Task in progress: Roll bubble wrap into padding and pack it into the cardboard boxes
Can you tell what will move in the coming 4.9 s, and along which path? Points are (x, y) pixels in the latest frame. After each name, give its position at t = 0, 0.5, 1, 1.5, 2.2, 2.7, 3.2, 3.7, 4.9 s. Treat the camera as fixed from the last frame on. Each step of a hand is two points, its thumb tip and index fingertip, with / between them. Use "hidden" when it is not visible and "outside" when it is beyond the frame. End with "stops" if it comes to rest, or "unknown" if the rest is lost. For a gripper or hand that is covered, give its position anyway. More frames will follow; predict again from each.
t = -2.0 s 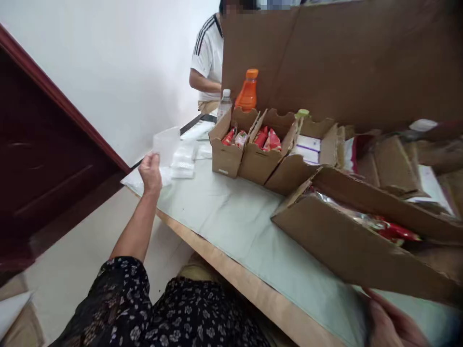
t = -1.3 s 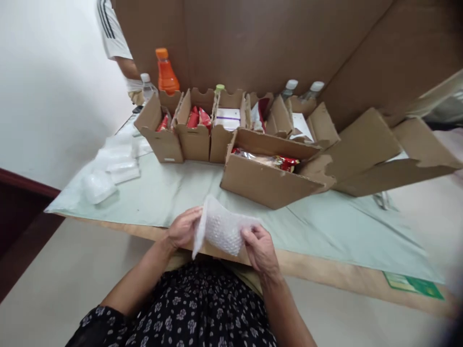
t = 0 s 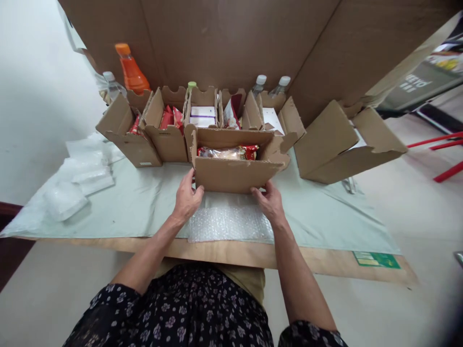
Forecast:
bubble wrap sheet: (230, 218) (228, 223) (227, 221) (229, 223) (225, 225) (224, 223) (222, 225) stops
left hand: (201, 187)/(198, 168) (203, 237)/(207, 225) (203, 236)/(208, 223) (211, 233)/(214, 218) (183, 211)/(183, 214) (190, 203)/(193, 195) (206, 217)/(214, 208) (203, 227)/(209, 213) (196, 253)/(203, 252)
right hand: (251, 187)/(254, 180) (244, 236)/(241, 229) (244, 232)/(239, 230) (247, 224)/(242, 226) (270, 234)/(267, 236) (255, 209)/(254, 207) (235, 219)/(229, 209) (239, 228)/(235, 215) (241, 265)/(241, 251)

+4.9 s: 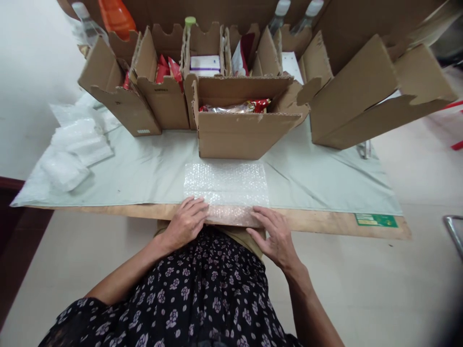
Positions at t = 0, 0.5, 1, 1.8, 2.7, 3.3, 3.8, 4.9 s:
bubble wrap sheet: (226, 193) (226, 194) (224, 188) (218, 193) (200, 193) (197, 183) (191, 184) (193, 186)
left hand: (204, 217)/(211, 216) (190, 209)/(195, 204) (188, 186)/(187, 189) (178, 180)/(178, 173) (201, 213)/(205, 202) (197, 209)/(203, 201) (188, 205)/(192, 205) (188, 207)/(189, 200)
right hand: (248, 226)/(248, 214) (265, 212)/(257, 209) (261, 192)/(262, 198) (253, 195)/(256, 182) (223, 210)/(218, 210) (216, 206)/(213, 192) (208, 202)/(208, 202) (201, 201)/(197, 201)

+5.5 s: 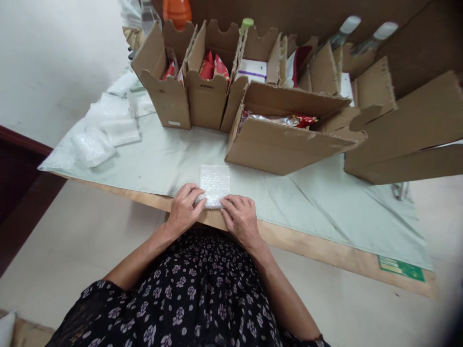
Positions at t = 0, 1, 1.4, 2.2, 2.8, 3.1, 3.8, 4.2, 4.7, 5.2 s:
bubble wrap sheet: (214, 187) (212, 194) (209, 190) (221, 195) (370, 164) (358, 115) hidden hidden (293, 176) (303, 200)
cardboard box with red cracker bag: (284, 132) (284, 132) (284, 132) (284, 132) (284, 132) (284, 132) (284, 132) (284, 132) (264, 158) (279, 178)
left hand: (203, 197)/(205, 193) (204, 202)/(207, 196) (201, 192)/(199, 180) (219, 198)/(211, 171) (237, 208)/(242, 178) (235, 207)/(246, 195) (236, 201)/(247, 192) (245, 158)/(232, 129) (229, 180)/(219, 160) (241, 192)/(239, 172)
right hand: (223, 207)/(219, 202) (224, 202)/(219, 197) (221, 196)/(217, 188) (234, 203)/(234, 189) (366, 175)/(354, 167) (381, 99)/(380, 102) unknown

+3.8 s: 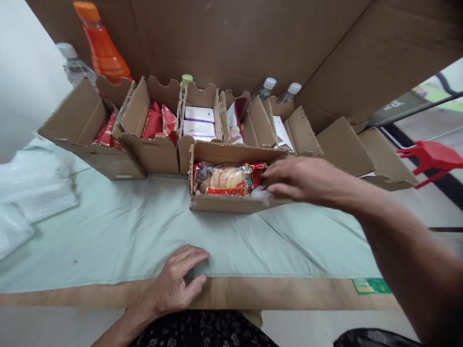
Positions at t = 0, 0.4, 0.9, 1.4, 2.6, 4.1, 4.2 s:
bubble wrap sheet: hidden hidden (253, 232) (269, 257) hidden hidden hidden
cardboard box with red cracker bag: (237, 183) (237, 183) (220, 218) (241, 237) (351, 232) (338, 187) (340, 179)
left hand: (201, 270)/(211, 256) (201, 216)/(182, 183) (187, 252)/(173, 223) (203, 263)/(198, 232) (297, 231)/(287, 191) (296, 237)/(293, 201) (295, 236)/(294, 201)

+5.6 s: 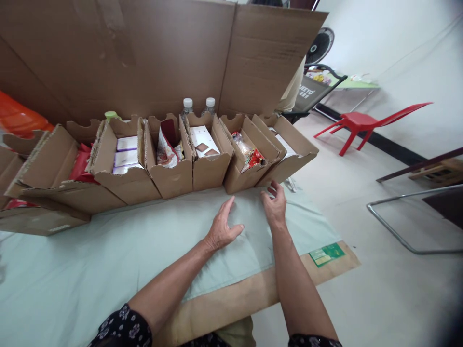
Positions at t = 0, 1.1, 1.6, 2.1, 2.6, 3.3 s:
cardboard box with red cracker bag: (247, 156) (244, 154) (240, 150) stops
cardboard box with white and brown carton: (208, 151) (208, 151) (208, 151) (208, 151) (205, 150) (259, 247)
left hand: (240, 226)/(235, 196) (241, 226)/(238, 200) (241, 226)/(240, 201) (242, 226)/(239, 200) (239, 224)/(239, 203) (189, 271)/(190, 249)
right hand: (261, 190)/(271, 179) (248, 183)/(263, 175) (257, 180)/(262, 169) (243, 171)/(244, 158) (214, 165)/(212, 162) (331, 300)/(350, 268)

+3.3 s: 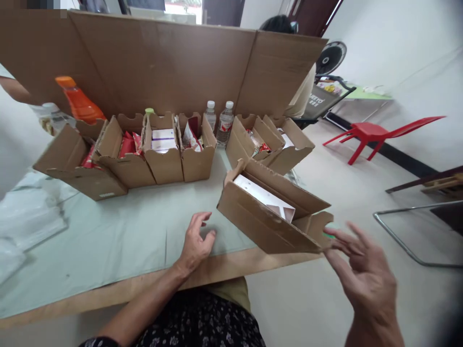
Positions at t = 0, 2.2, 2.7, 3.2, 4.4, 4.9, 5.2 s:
cardboard box with white and brown carton: (269, 212) (200, 179) stops
bubble wrap strip: (36, 222) (7, 222) (5, 235) (56, 248) (176, 233) (180, 237) (179, 236)
left hand: (211, 232)/(213, 216) (38, 222)/(32, 209) (80, 253)/(89, 243) (143, 244)/(149, 239) (172, 242)/(177, 234) stops
right hand: (323, 248)/(338, 225) (219, 204)/(228, 192) (220, 205)/(226, 195) (227, 222)/(232, 214) (218, 221)/(217, 223) (221, 218)/(219, 219) (220, 217)/(218, 219)

